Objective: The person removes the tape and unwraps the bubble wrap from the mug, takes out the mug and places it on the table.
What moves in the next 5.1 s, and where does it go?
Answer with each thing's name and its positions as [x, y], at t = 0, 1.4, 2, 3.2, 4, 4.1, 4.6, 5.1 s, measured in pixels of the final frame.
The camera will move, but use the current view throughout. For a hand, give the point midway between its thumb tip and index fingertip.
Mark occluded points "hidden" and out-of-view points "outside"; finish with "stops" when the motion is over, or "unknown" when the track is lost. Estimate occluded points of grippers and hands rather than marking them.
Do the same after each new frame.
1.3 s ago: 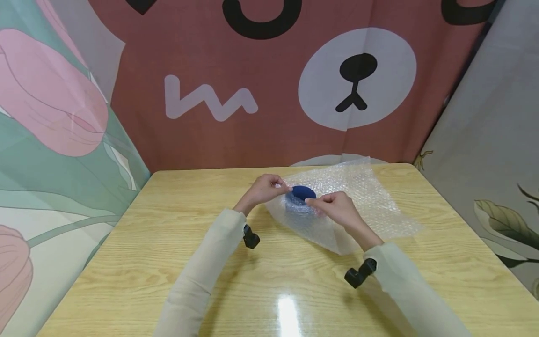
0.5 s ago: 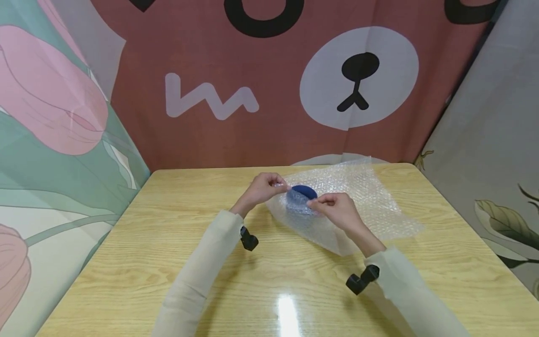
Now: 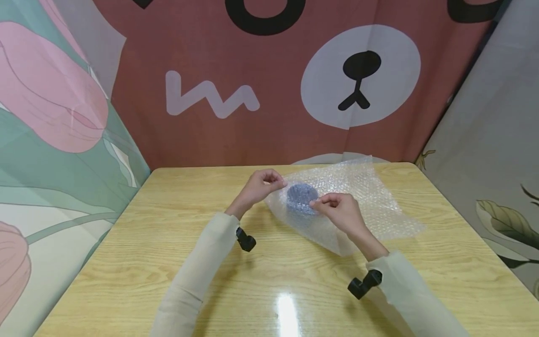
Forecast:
clear bubble wrap sheet: [338, 200] [335, 200] [333, 201] [327, 207] [324, 211] stops
left hand: [286, 185] [275, 193] [264, 209] [258, 238] [251, 254] [250, 257] [245, 261] [252, 253]
right hand: [315, 206] [307, 210] [300, 225] [288, 257] [299, 261] [299, 263] [300, 249] [316, 205]

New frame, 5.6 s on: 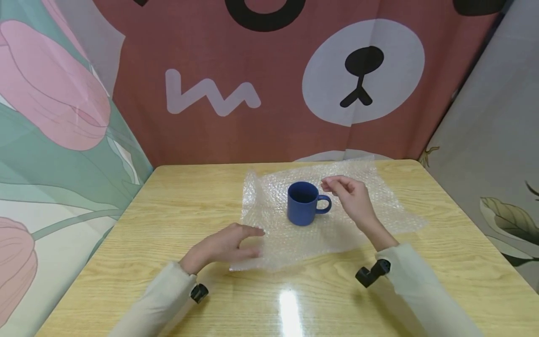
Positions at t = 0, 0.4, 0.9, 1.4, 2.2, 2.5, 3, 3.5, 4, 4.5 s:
blue mug: [303, 203] [303, 203] [303, 203] [303, 203] [303, 204] [303, 204] [302, 205] [304, 205] [309, 204] [330, 198]
left hand: [265, 244] [267, 248] [269, 255] [270, 258] [270, 261] [270, 261] [270, 261] [268, 260] [263, 256] [258, 254]
right hand: [328, 181] [333, 180] [328, 191] [323, 198] [324, 198] [326, 199] [323, 200] [325, 200] [334, 198] [356, 194]

